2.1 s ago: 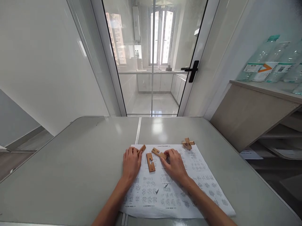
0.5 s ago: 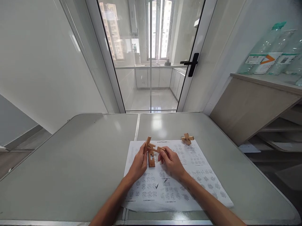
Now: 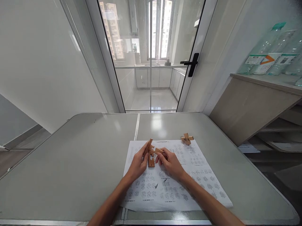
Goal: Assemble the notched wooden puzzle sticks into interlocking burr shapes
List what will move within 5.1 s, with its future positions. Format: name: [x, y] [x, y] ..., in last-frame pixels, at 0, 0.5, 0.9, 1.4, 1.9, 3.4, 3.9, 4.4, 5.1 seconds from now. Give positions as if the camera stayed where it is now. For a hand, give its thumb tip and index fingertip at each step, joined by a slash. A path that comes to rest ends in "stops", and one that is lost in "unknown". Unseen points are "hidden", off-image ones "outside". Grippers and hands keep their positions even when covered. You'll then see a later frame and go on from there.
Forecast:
slotted wooden puzzle stick: [148, 148] [148, 147] [151, 149] [150, 148] [151, 147] [157, 150] [162, 145] [159, 148] [150, 158]
notched wooden puzzle stick: [158, 151] [155, 153] [156, 154] [153, 151] [153, 150] [153, 150] [161, 143] [157, 146] [148, 160]
flat wooden puzzle stick with side notch: [151, 159] [151, 159] [151, 159] [151, 159] [151, 159] [151, 159] [151, 161] [137, 148] [149, 156]
left hand: [149, 153]/[150, 141] [151, 153]/[151, 142] [152, 155]/[153, 144] [152, 152]/[150, 142] [151, 150]/[153, 152] [155, 154]/[156, 155] [159, 173]/[157, 149] [144, 147]/[135, 140] [157, 167]/[148, 144]
right hand: [157, 153]/[157, 155] [155, 157]/[156, 160] [155, 157]/[156, 161] [156, 154]/[156, 158] [158, 152]/[156, 156] [157, 154]/[156, 158] [163, 147]/[162, 151] [160, 150]/[161, 156] [155, 163]/[157, 168]

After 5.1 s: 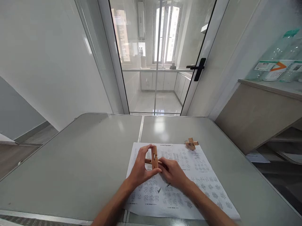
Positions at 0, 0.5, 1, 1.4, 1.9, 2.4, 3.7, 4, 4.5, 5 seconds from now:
left hand: [161, 170]/[152, 146] [162, 171]/[156, 148] [162, 173]/[157, 147] [161, 173]/[158, 147] [160, 172]/[158, 148] [160, 172]/[159, 150] [161, 172]/[158, 151] [161, 170]/[157, 151] [161, 170]/[157, 150] [160, 168]/[156, 149]
right hand: [158, 165]/[161, 170] [158, 166]/[161, 171] [159, 166]/[161, 172] [158, 166]/[161, 172] [158, 166]/[161, 171] [159, 166]/[160, 170] [159, 164]/[160, 168] [158, 163]/[160, 169] [159, 161]/[160, 166] [161, 158]/[163, 166]

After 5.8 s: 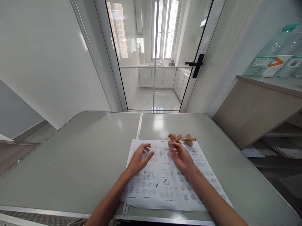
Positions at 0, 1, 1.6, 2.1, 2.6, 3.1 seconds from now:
left hand: [153, 152]/[152, 146] [155, 160]/[155, 161] stops
right hand: [173, 143]/[175, 142] [167, 145]/[169, 149] stops

